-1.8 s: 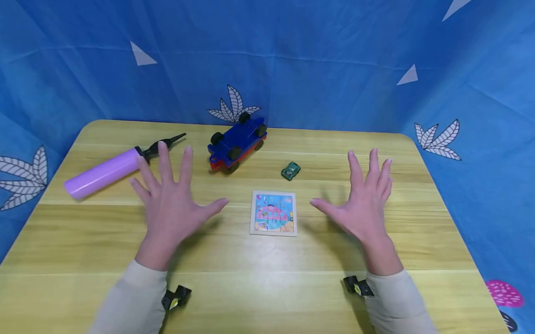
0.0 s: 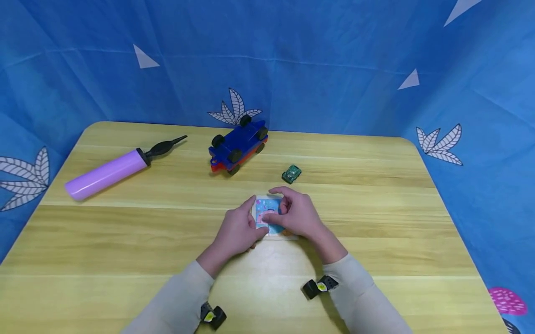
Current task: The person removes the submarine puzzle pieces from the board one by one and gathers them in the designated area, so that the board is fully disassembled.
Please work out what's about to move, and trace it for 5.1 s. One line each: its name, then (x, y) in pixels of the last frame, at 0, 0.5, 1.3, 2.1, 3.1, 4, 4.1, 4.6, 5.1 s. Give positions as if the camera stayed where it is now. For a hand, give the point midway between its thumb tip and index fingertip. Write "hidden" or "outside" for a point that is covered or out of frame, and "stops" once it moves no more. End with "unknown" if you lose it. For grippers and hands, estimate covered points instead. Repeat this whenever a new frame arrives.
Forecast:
blue and pink corner puzzle piece: (262, 204) (262, 204) (262, 204) (263, 204) (264, 203) (265, 204) (265, 204) (267, 204) (274, 201)
right hand: (267, 204) (265, 208) (264, 210) (265, 209) (267, 209) (269, 206) (270, 206) (270, 205) (280, 204)

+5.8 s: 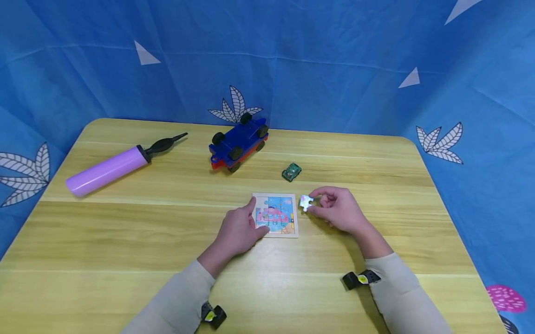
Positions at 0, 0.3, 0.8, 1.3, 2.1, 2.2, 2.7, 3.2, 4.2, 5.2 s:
blue and pink corner puzzle piece: (306, 201) (317, 200) (317, 198) stops
right hand: (310, 203) (321, 202) (321, 198) (322, 197) (319, 197) (317, 198) (294, 200) (276, 201) (270, 208) (270, 207)

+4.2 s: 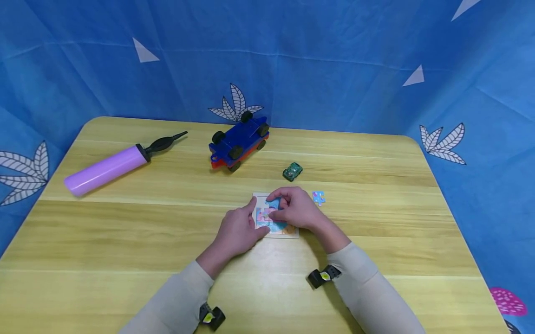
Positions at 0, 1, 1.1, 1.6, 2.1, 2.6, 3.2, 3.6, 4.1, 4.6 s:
blue edge puzzle piece: (274, 203) (274, 203) (274, 203) (274, 202) (272, 203) (272, 203) (275, 204) (284, 212) (309, 218) (328, 211)
right hand: (270, 208) (270, 207) (271, 206) (280, 204) (280, 205) (276, 206) (278, 207) (290, 216) (314, 220) (333, 213)

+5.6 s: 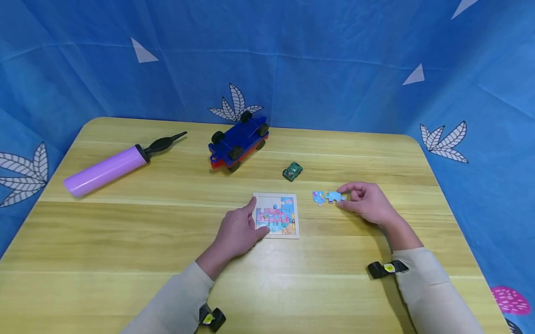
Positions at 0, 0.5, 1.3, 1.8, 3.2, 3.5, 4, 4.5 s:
right hand: (339, 198) (339, 198) (320, 202) (293, 208) (284, 210) (287, 207) (287, 209) (294, 214)

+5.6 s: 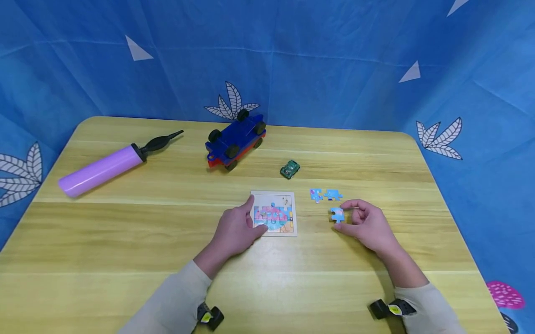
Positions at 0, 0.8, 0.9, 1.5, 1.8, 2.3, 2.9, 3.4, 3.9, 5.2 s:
blue corner puzzle piece with pale spot: (337, 214) (354, 198) (353, 197) stops
right hand: (338, 216) (354, 201) (354, 200) (351, 199) (350, 199) (350, 198) (351, 198) (348, 199) (327, 202) (268, 210)

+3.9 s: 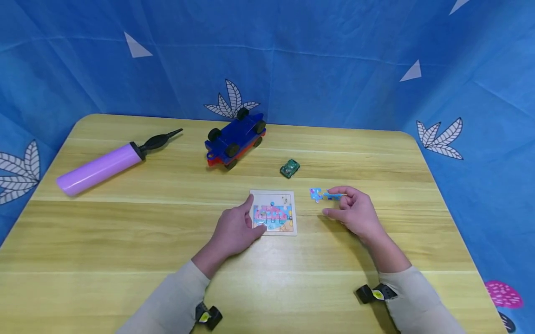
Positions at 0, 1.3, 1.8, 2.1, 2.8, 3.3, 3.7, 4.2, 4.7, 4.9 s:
pink submarine puzzle piece: (260, 212) (260, 212) (260, 212) (260, 212) (261, 211) (260, 211) (259, 211) (259, 211) (269, 211) (278, 212)
right hand: (327, 201) (268, 209) (267, 214) (267, 213) (268, 212) (267, 213) (265, 213) (265, 213) (275, 212) (284, 213)

